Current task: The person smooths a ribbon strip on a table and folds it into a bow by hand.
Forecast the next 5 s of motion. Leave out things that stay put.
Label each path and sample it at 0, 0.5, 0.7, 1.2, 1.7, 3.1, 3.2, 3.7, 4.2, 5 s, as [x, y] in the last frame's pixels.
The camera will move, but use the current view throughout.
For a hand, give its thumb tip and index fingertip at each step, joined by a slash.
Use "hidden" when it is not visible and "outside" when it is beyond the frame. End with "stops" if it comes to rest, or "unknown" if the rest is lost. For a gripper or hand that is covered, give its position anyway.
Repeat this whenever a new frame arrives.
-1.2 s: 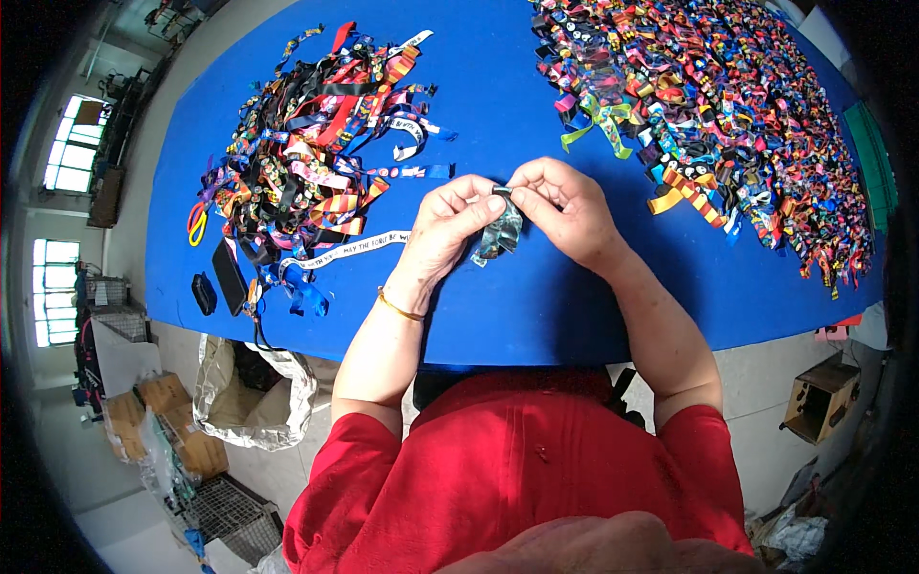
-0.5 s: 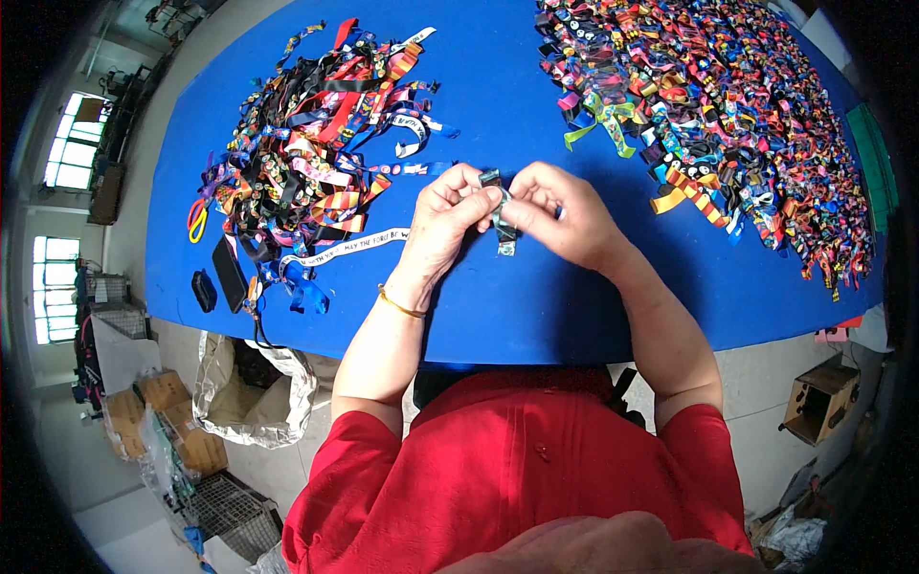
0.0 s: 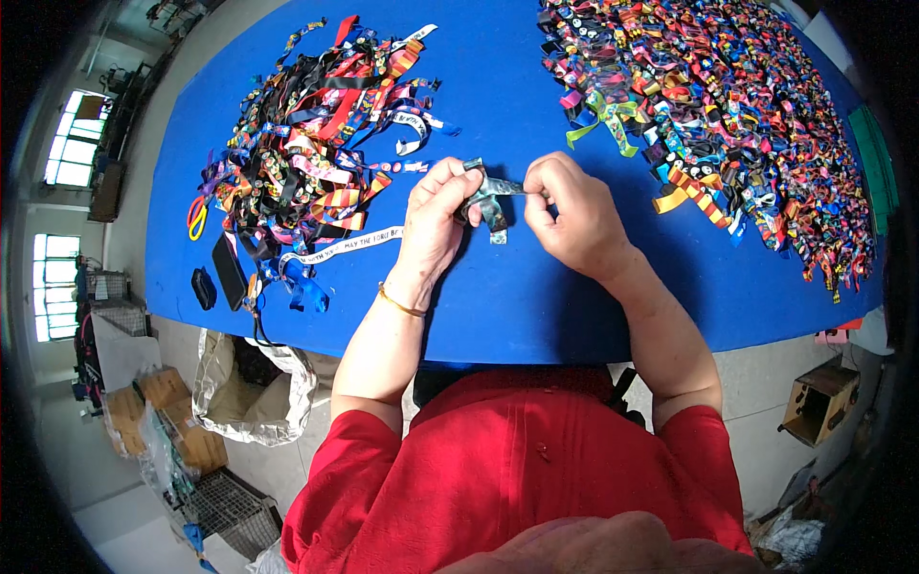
dark green patterned ribbon: [488, 197] [496, 210] [506, 226] [521, 230] [520, 197] [505, 210] [505, 211] [508, 205] [497, 194] [508, 199]
left hand: [475, 173]/[473, 183] [490, 185]/[488, 192] [509, 202]/[508, 202] [522, 217]/[507, 226] [495, 183]/[506, 174] [504, 189]/[516, 200] [505, 190]/[516, 200] [513, 195]/[504, 205] [502, 180]/[493, 189] [515, 180]/[502, 192]
right hand: [536, 198]/[538, 189] [547, 196]/[539, 183] [523, 195]/[525, 186] [524, 188]/[529, 187] [548, 160]/[541, 162] [533, 182]/[529, 179] [533, 181]/[530, 179] [545, 172]/[546, 168] [535, 183]/[533, 173] outside

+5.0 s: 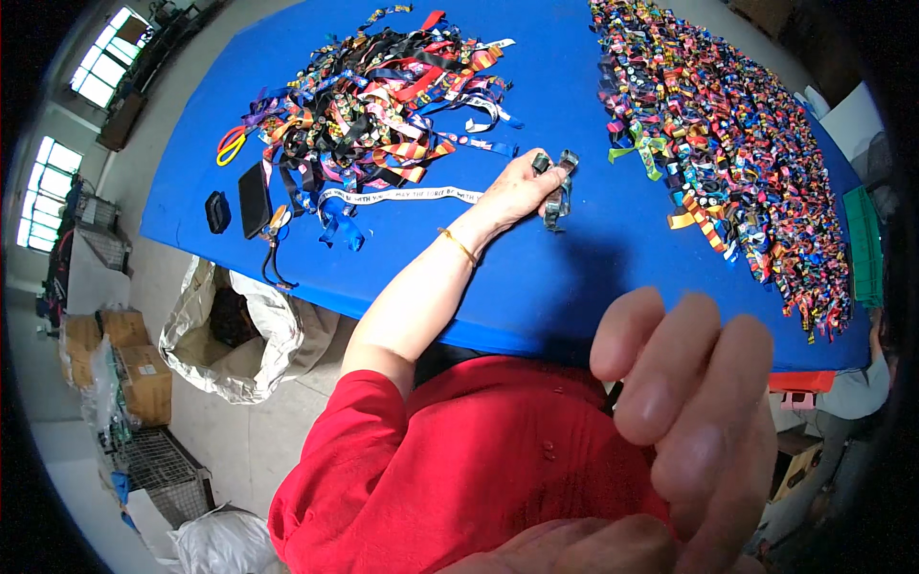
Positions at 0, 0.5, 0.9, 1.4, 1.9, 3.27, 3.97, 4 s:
dark green patterned ribbon: [557, 187] [558, 186] [557, 187] [556, 186] [555, 187] [556, 167] stops
left hand: [568, 171]/[553, 181] [568, 171]/[554, 180] [565, 171]/[554, 180] [565, 170]/[555, 178] [565, 171]/[555, 178] [548, 152]/[550, 162] [540, 147]/[544, 157] [540, 147]/[542, 158]

